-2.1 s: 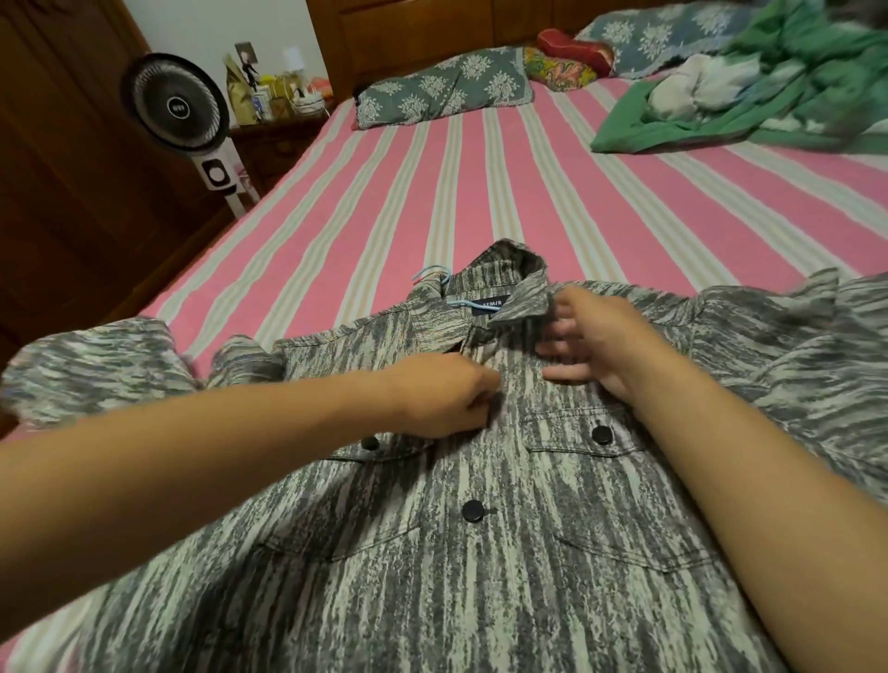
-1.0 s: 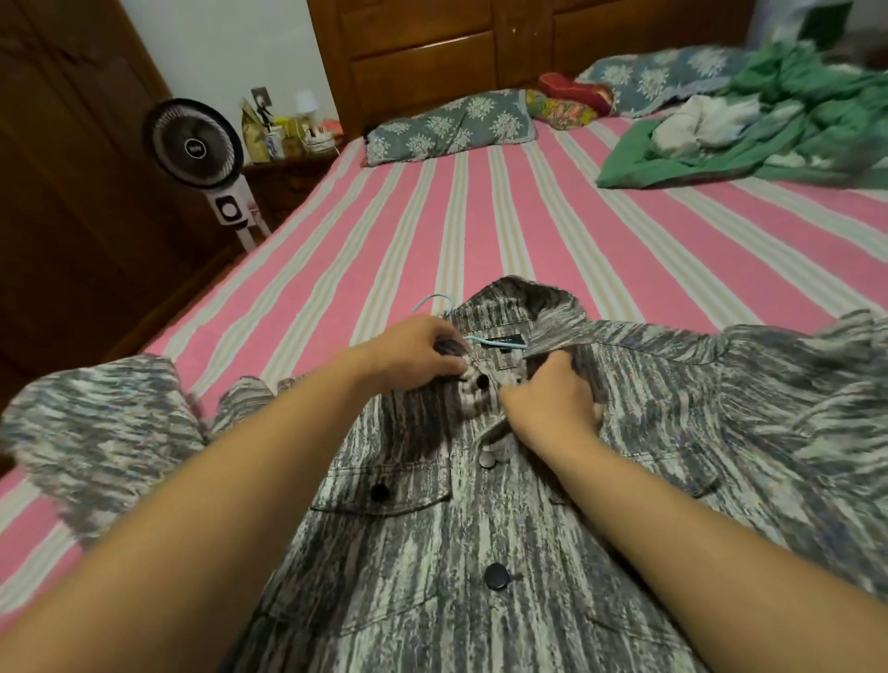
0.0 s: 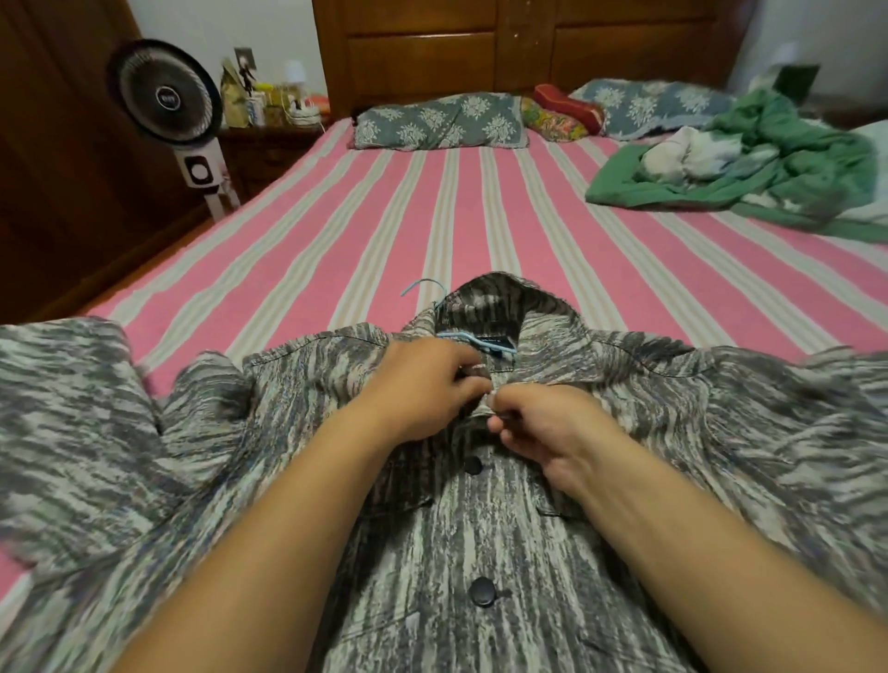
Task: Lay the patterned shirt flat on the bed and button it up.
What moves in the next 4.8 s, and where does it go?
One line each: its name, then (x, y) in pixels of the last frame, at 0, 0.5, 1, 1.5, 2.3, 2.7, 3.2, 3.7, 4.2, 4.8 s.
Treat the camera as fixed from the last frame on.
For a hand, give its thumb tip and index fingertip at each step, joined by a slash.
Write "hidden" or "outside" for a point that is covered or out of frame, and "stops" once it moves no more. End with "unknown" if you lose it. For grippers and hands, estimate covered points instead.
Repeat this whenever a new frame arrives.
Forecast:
left hand: (490, 376)/(469, 384) (477, 361)/(461, 370) (476, 399)/(458, 366) (463, 388)/(453, 377) (476, 390)/(467, 360) (471, 402)/(477, 339) (462, 395)/(482, 331) (461, 399)/(460, 364) (468, 370)/(461, 359) (464, 362)/(461, 347)
right hand: (487, 408)/(487, 403) (480, 406)/(477, 403) (472, 418)/(471, 410) (471, 413)/(469, 405) (510, 398)/(466, 376) (475, 380)/(461, 358) (487, 392)/(475, 377) (485, 384)/(477, 379) (476, 401)/(480, 396) (514, 394)/(508, 394)

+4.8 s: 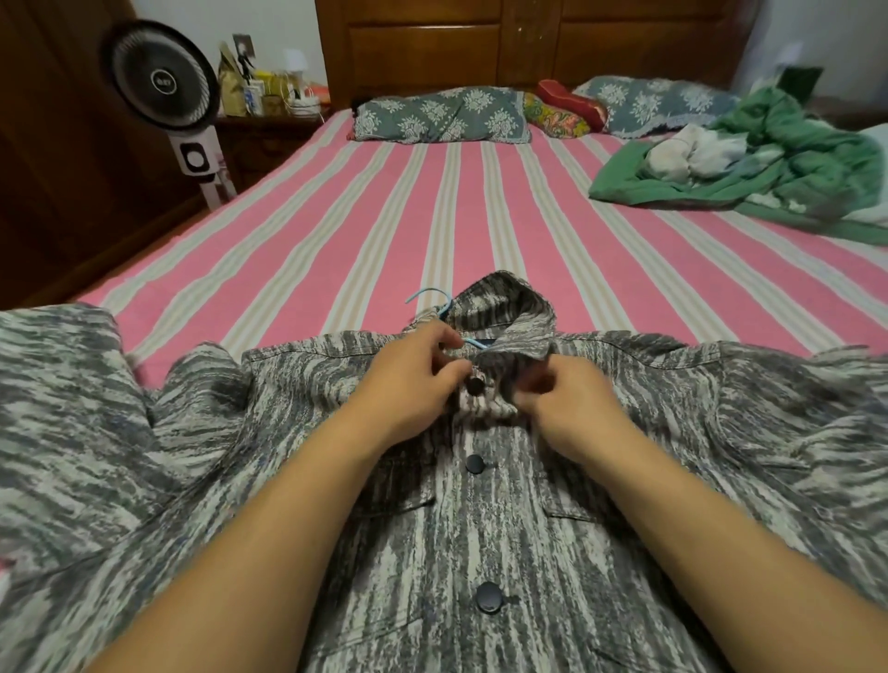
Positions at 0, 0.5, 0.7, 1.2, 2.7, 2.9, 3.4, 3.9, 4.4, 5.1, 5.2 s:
grey patterned button-up shirt: (480, 520) (480, 500) (478, 485) (480, 563) (482, 490) (483, 476) (508, 512) (562, 501) outside (474, 671) outside
light blue clothes hanger: (451, 316) (451, 316) (474, 315) (456, 322) (468, 333) (482, 277) (482, 303) stops
left hand: (470, 357)/(466, 341) (453, 333)/(418, 351) (430, 304)/(420, 322) (365, 381)/(333, 395) (445, 377)/(445, 330) (426, 346)/(422, 306) (411, 358)/(387, 340) (826, 640)/(741, 527) (299, 294)/(363, 318) (309, 627)/(372, 628) (288, 562)/(294, 508)
right hand: (520, 391)/(513, 391) (516, 243)/(563, 237) (511, 289)/(543, 283) (633, 271)/(601, 296) (487, 351)/(491, 345) (514, 275)/(526, 265) (632, 367)/(641, 374) outside outside outside/(385, 601) (478, 628)/(417, 574)

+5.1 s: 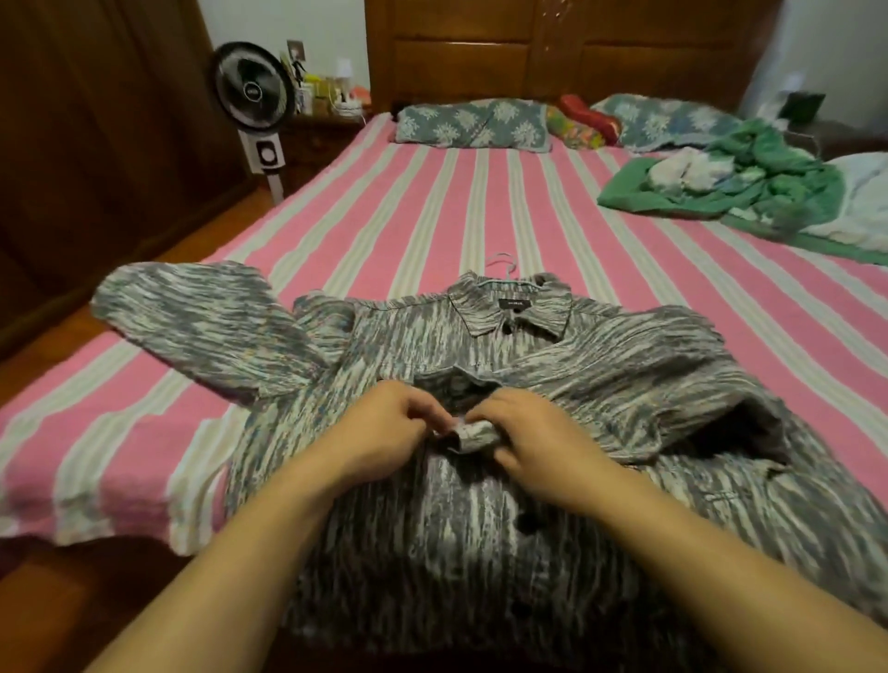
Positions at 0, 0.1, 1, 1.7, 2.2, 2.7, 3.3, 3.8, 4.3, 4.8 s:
grey patterned button-up shirt: (506, 444) (505, 445) (497, 445) (494, 445) (489, 432) (481, 431) (491, 421) (488, 426) stops
left hand: (421, 422)/(456, 421) (416, 383)/(421, 356) (435, 441)/(445, 435) (468, 424)/(477, 441) (485, 453)/(493, 473) (486, 482)/(484, 482) (486, 507)/(511, 486) (462, 518)/(487, 501) (459, 488)/(474, 481) (478, 503)/(460, 480)
right hand: (479, 448)/(459, 415) (512, 409)/(485, 382) (485, 523)/(470, 488) (564, 407)/(558, 378) (509, 460)/(501, 467) (506, 461)/(497, 473) (492, 485)/(476, 501) (491, 490)/(479, 504) (504, 469)/(488, 481) (497, 463)/(487, 474)

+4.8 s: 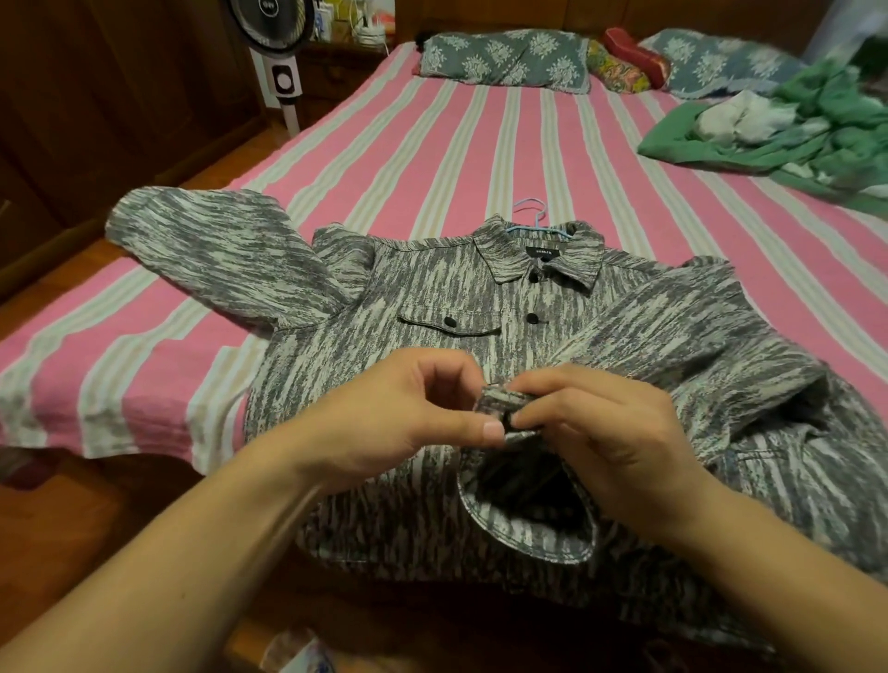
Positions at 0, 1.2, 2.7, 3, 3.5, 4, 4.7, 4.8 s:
grey patterned button-up shirt: (520, 361) (429, 381) (553, 401) (593, 410) (551, 396) (573, 377) (596, 396) (595, 398)
left hand: (510, 439)/(492, 415) (172, 313)/(165, 278) (575, 465)/(582, 351) (595, 447)/(598, 374) (507, 401)/(493, 375) (651, 411)/(651, 407) (603, 396)/(607, 409) (575, 393)/(571, 408)
right hand: (532, 402)/(518, 413) (393, 260)/(428, 281) (749, 315)/(701, 348) (717, 483)/(669, 392) (725, 392)/(684, 372) (654, 400)/(642, 400) (646, 404)/(625, 399) (636, 403)/(613, 400)

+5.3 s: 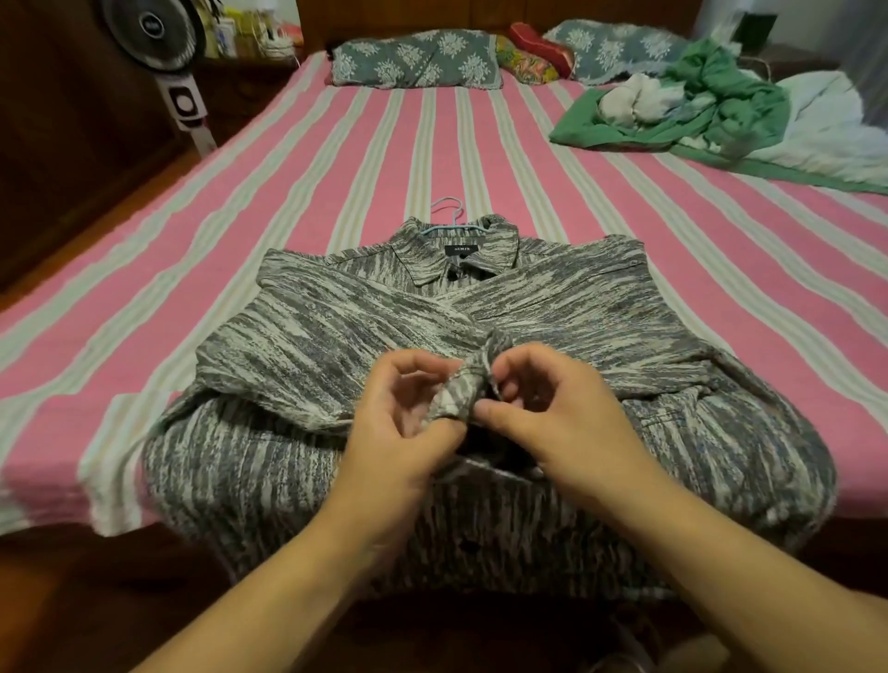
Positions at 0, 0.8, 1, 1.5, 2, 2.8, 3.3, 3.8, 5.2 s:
left hand: (474, 429)/(455, 374) (483, 419)/(456, 389) (486, 422)/(460, 388) (476, 458)/(463, 413) (444, 446)/(450, 398) (446, 416)/(444, 393) (438, 415)/(445, 380) (446, 409)/(446, 388) (467, 413)/(463, 379)
right hand: (471, 414)/(486, 388) (506, 447)/(495, 410) (500, 439)/(497, 415) (486, 442)/(475, 429) (468, 442)/(455, 422) (472, 433)/(458, 403) (466, 409)/(465, 395) (459, 414)/(465, 405) (475, 405)/(486, 411)

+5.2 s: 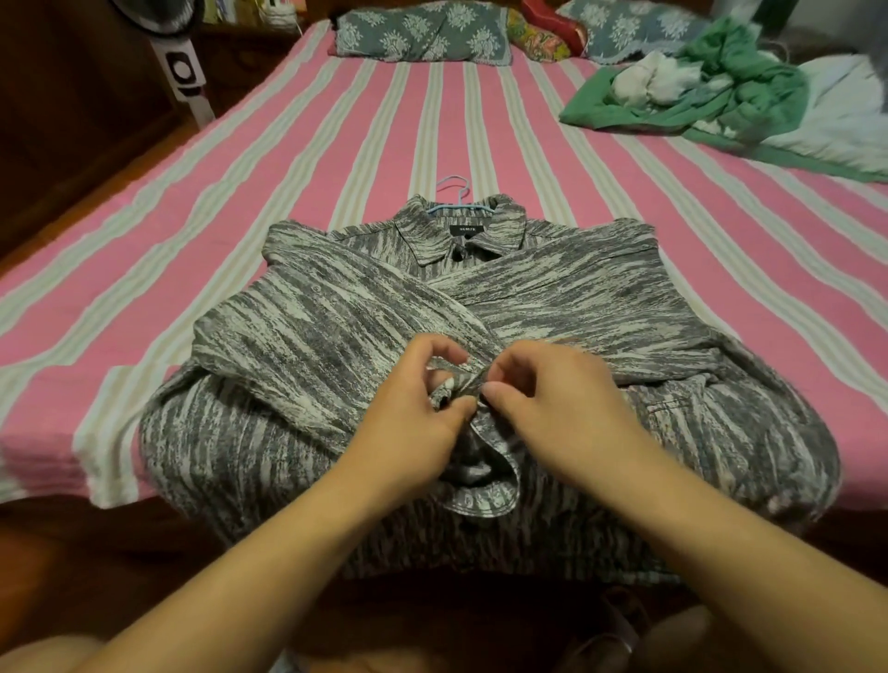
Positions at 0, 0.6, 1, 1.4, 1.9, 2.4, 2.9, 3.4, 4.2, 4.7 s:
grey patterned button-up shirt: (475, 375) (475, 377) (463, 368) (463, 368) (456, 344) (505, 51) hidden hidden hidden hidden
light blue clothes hanger: (459, 205) (459, 205) (459, 205) (459, 205) (454, 201) outside hidden hidden hidden hidden
left hand: (473, 394)/(470, 359) (480, 379)/(479, 389) (498, 414)/(483, 474) (407, 243)/(396, 241) (392, 269)/(388, 259) outside unknown
right hand: (481, 386)/(492, 392) (493, 405)/(493, 388) (561, 411)/(564, 434) (505, 212)/(498, 214) (473, 211)/(492, 212) outside unknown

